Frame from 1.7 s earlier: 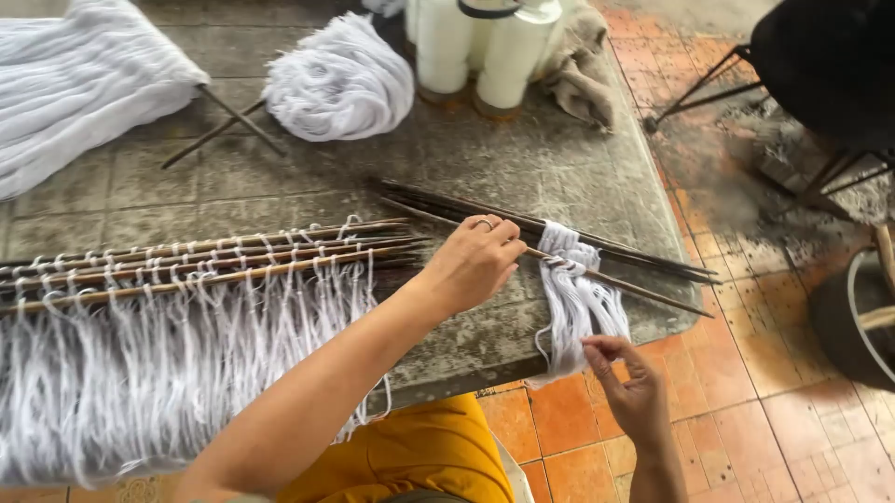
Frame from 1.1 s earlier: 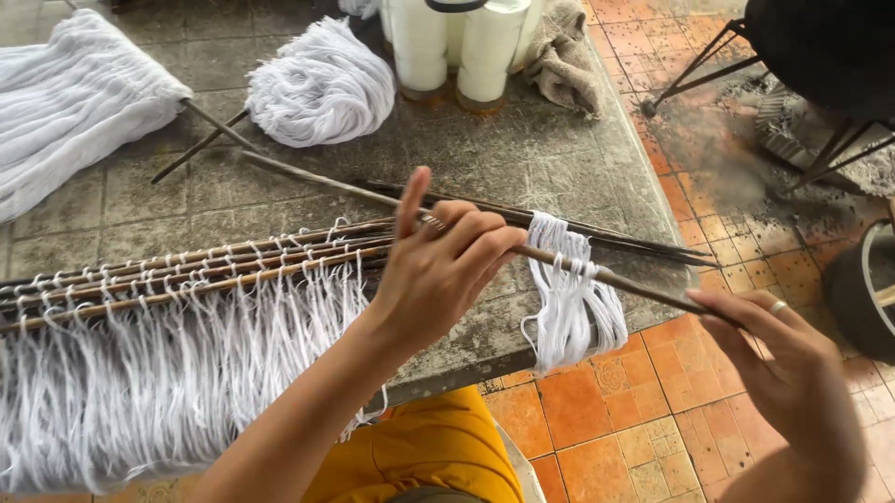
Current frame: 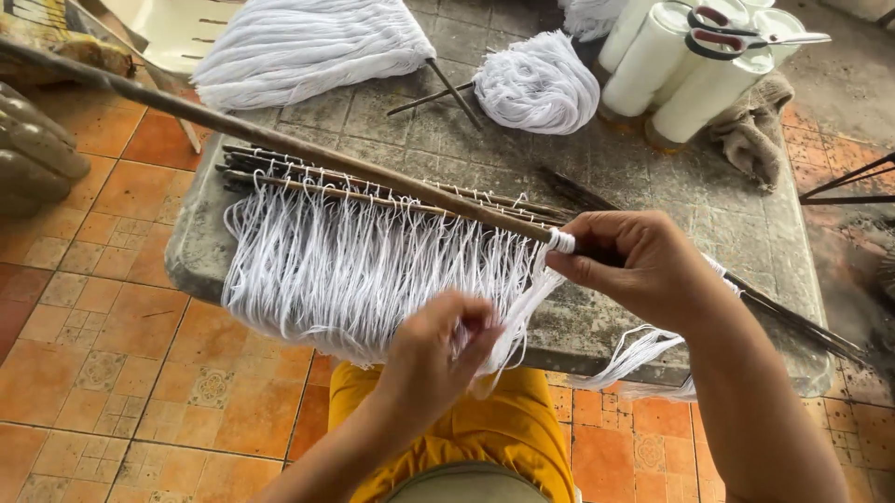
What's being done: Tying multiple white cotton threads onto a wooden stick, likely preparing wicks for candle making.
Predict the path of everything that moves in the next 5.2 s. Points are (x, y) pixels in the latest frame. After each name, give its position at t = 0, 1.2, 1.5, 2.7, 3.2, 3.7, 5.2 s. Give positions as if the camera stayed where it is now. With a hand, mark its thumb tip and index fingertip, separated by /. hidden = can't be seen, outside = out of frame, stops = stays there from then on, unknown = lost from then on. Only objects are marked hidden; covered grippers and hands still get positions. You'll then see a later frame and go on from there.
wooden stick with white cotton thread loops: (343, 165) (342, 176) (347, 185) (413, 201) (410, 210) (426, 210) (383, 184)
left hand: (494, 332)/(488, 331) (511, 276)/(513, 278) (480, 258)/(488, 268) (414, 244)/(420, 237) (392, 243)/(393, 223) (361, 236)/(345, 207) (534, 307)/(526, 259)
right hand: (551, 266)/(555, 274) (542, 282)/(543, 277) (544, 286)/(544, 283) (574, 288)/(588, 295) (578, 288)/(586, 292) (588, 289)/(589, 291) (561, 285)/(553, 277)

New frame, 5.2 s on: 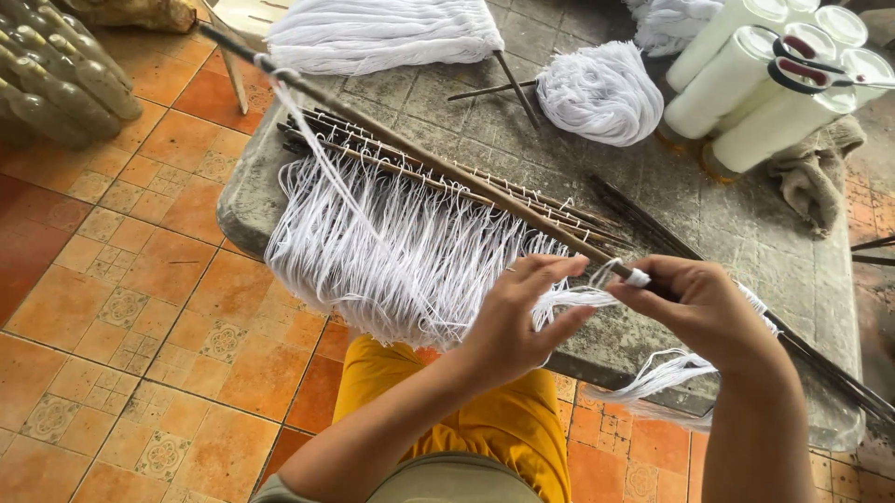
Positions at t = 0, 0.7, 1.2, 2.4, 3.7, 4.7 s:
wooden stick with white cotton thread loops: (447, 169) (430, 181) (441, 202) (454, 192) (439, 191) (431, 183)
left hand: (589, 314)/(585, 265) (493, 242)/(497, 254) (249, 174)/(268, 166) (298, 190)/(290, 172) (311, 180)/(327, 172) (500, 270)/(496, 267)
right hand: (614, 296)/(604, 287) (594, 292)/(599, 299) (603, 305)/(598, 304) (609, 312)/(607, 290) (596, 302)/(599, 302) (580, 296)/(582, 294)

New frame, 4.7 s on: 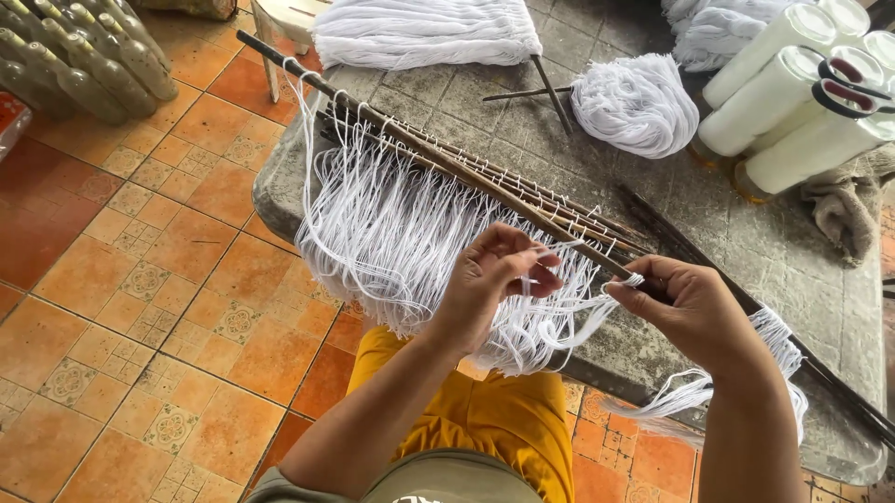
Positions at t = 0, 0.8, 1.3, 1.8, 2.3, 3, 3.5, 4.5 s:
wooden stick with white cotton thread loops: (468, 175) (459, 176) (464, 176) (454, 184) (465, 186) (469, 192) (485, 175) (461, 201)
left hand: (533, 264)/(529, 260) (505, 249)/(516, 229) (523, 260)/(515, 260) (518, 262)/(500, 223) (453, 212)/(463, 211) (462, 218)/(447, 195) (472, 229)/(468, 235) (483, 241)/(422, 186)

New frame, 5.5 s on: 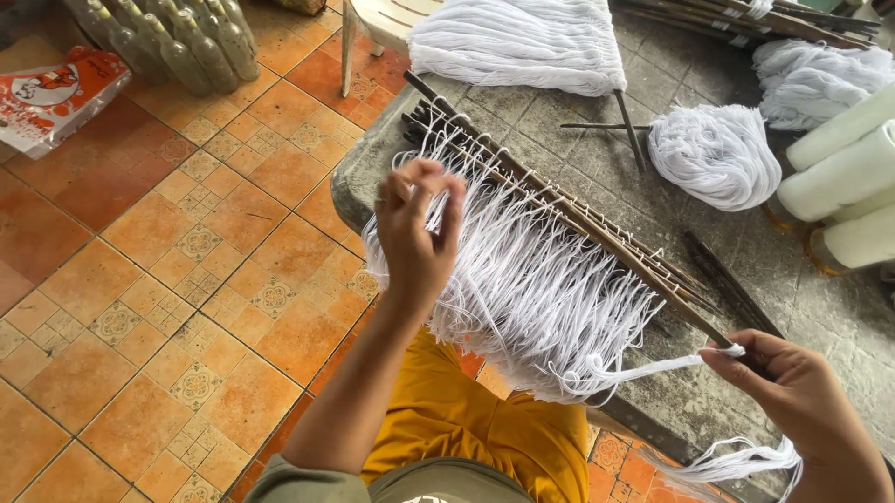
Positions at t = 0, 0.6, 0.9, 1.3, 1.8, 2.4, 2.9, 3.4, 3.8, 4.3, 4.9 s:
wooden stick with white cotton thread loops: (580, 221) (553, 186) (551, 182) (554, 193) (553, 200) (571, 196) (556, 217) (574, 202) (587, 189) (556, 190) (571, 196)
left hand: (460, 186)/(454, 180) (677, 345)/(677, 341) (653, 322)/(649, 324) (548, 220)/(546, 228) (563, 230)/(555, 225) (541, 219)/(553, 242) (581, 257)/(556, 200) (541, 232)/(546, 242) (622, 298)/(619, 286) (658, 319)/(660, 317) (588, 248)/(572, 221)
right hand: (709, 363)/(706, 351) (693, 346)/(694, 331) (689, 338)/(691, 334) (693, 343)/(696, 345) (691, 347)/(694, 344) (698, 344)/(703, 344) (694, 351)/(695, 350) (709, 346)/(710, 340) (706, 342)/(709, 338) (692, 343)/(692, 340) (698, 344)/(703, 343)

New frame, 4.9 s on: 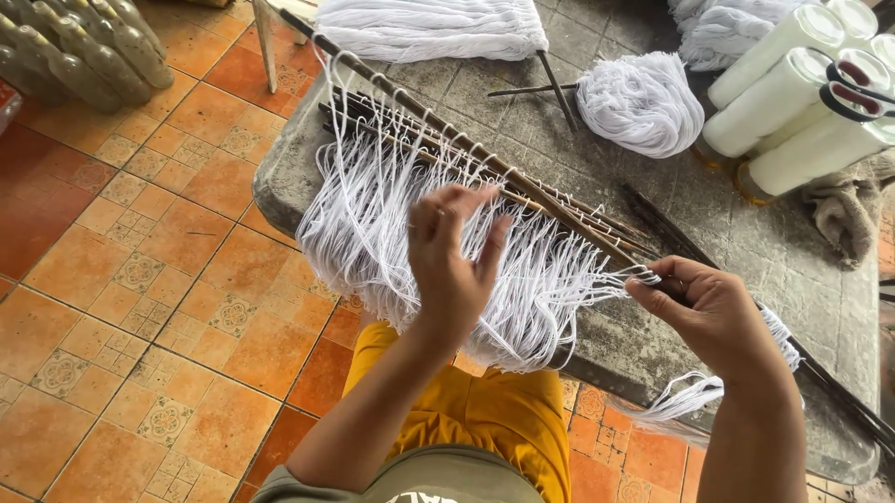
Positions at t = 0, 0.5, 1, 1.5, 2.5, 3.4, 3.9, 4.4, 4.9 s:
wooden stick with white cotton thread loops: (492, 163) (477, 166) (480, 164) (481, 156) (476, 157) (517, 121) (570, 13) (540, 164) (527, 194)
left hand: (506, 216)/(486, 190) (554, 261)/(556, 260) (518, 236)/(511, 226) (507, 229)/(509, 220) (589, 283)/(562, 241) (570, 214)/(573, 146) (629, 274)/(628, 252) (469, 495)/(515, 444) (498, 282)/(489, 199)
right hand: (632, 293)/(637, 291) (621, 295)/(623, 290) (623, 295)/(626, 292) (624, 294)/(620, 282) (623, 293)/(623, 290) (748, 266)/(729, 255) outside/(892, 221) (812, 299)/(788, 300) (757, 307)/(741, 296)

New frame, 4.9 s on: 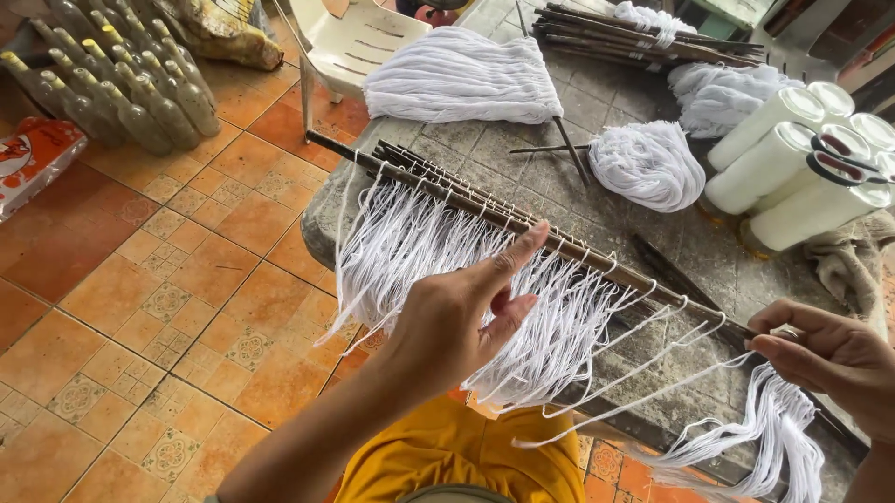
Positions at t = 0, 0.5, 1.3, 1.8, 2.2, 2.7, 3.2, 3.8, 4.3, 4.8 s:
wooden stick with white cotton thread loops: (548, 239) (544, 241) (537, 235) (573, 219) (561, 254) (555, 263) (558, 265) (565, 268) (545, 266) (516, 265)
left hand: (532, 304)/(531, 232) (603, 327)/(610, 268) (570, 320)/(575, 283) (478, 431)/(478, 430) (511, 324)/(508, 262) (530, 317)/(525, 256) (465, 276)/(450, 222) (488, 292)/(476, 236) (536, 324)/(532, 261) (575, 339)/(578, 279)
right hand: (760, 345)/(745, 335) (744, 338)/(728, 335) (756, 341)/(743, 333) (821, 354)/(801, 356) (761, 349)/(751, 347) (751, 350)/(739, 353) (753, 352)/(740, 355) (752, 355)/(738, 356) (725, 344)/(711, 347) (681, 332)/(672, 342)

